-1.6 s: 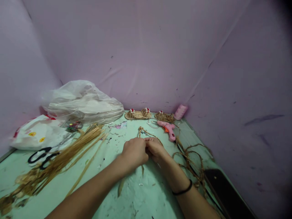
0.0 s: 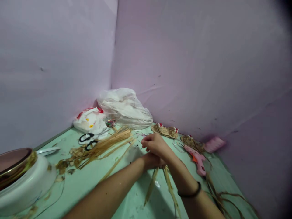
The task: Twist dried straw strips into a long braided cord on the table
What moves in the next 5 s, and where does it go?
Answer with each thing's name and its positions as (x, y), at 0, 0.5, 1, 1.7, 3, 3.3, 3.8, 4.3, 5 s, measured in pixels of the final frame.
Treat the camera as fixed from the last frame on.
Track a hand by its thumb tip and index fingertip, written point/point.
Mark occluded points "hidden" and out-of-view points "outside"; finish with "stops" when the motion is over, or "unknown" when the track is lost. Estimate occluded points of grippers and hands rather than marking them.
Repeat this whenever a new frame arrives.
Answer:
dried straw strip: (115, 164) (116, 163) (185, 126) (172, 186) (173, 187) (174, 186) (173, 183) (148, 175) (144, 179)
right hand: (144, 144)/(143, 147) (131, 143)/(134, 143) (178, 126)/(180, 126) (177, 167)/(171, 162) (172, 167)/(171, 166) (172, 167)/(171, 167) (170, 167)/(168, 167) (168, 161)/(172, 163) (167, 164)/(172, 165)

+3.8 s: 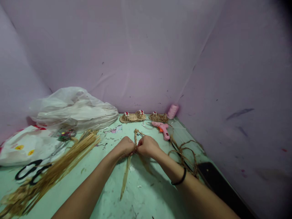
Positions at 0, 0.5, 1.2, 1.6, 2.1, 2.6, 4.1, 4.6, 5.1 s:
dried straw strip: (144, 162) (118, 170) (116, 175) (109, 167) hidden hidden hidden hidden hidden
right hand: (140, 150)/(139, 150) (136, 146)/(139, 145) (136, 148)/(140, 147) (140, 150)/(139, 148) (140, 149)/(139, 147) (144, 148)/(143, 148) (142, 151)/(141, 148) (142, 149)/(143, 151) (145, 155)/(143, 157)

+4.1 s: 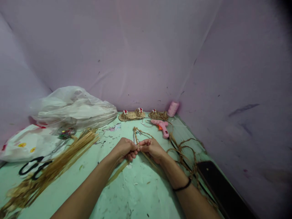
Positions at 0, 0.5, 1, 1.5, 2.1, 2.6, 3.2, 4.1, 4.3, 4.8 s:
braided straw cord: (136, 139) (137, 139) (136, 139) (135, 140) (135, 140) (135, 140) (135, 142) (134, 145) (133, 142) (133, 141)
left hand: (138, 149)/(138, 151) (138, 148)/(137, 152) (136, 150)/(137, 153) (137, 149)/(137, 150) (132, 152)/(133, 154) unknown
right hand: (138, 149)/(137, 146) (139, 147)/(140, 149) (141, 153)/(140, 155) (145, 141)/(143, 142) (138, 149)/(139, 151) (138, 149)/(138, 150) (137, 152)/(137, 152) (142, 144)/(141, 147) (136, 150)/(136, 153) (136, 153)/(136, 153)

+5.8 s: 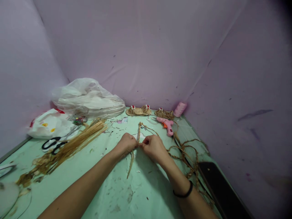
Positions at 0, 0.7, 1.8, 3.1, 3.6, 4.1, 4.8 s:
dried straw strip: hidden hidden hidden hidden (92, 143) (117, 125) (147, 165)
right hand: (143, 146)/(142, 147) (140, 141)/(140, 143) (139, 145)/(140, 145) (148, 123)/(150, 127) (104, 132)/(104, 133) (117, 115)/(119, 115) (143, 144)/(144, 149)

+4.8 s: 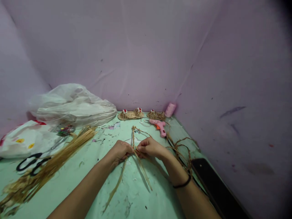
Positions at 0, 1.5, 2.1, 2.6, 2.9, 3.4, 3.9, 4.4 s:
dried straw strip: (143, 171) (143, 173) (123, 179) hidden hidden hidden hidden hidden
left hand: (133, 151)/(131, 153) (134, 153)/(134, 155) (135, 151)/(135, 154) (134, 158)/(134, 162) (138, 156)/(135, 159) (135, 154)/(136, 156) (134, 154)/(135, 157) (134, 154)/(134, 156)
right hand: (138, 150)/(138, 155) (140, 154)/(139, 159) (133, 150)/(136, 152) (136, 153)/(137, 150) (137, 153)/(137, 152) (138, 155)/(137, 151) (137, 158)/(136, 159) (139, 151)/(138, 151)

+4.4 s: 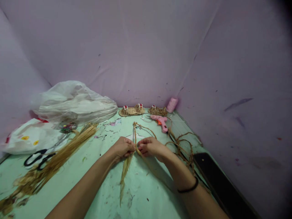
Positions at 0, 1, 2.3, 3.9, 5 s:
braided straw cord: (135, 136) (135, 139) (136, 138) (134, 141) (135, 143)
left hand: (135, 149)/(135, 151) (141, 158)/(140, 162) (134, 152)/(131, 154) (146, 170)/(147, 168) (138, 156)/(136, 158)
right hand: (140, 146)/(140, 146) (139, 153)/(138, 153) (136, 158)/(134, 157) (136, 155)/(136, 154) (138, 153)/(136, 154)

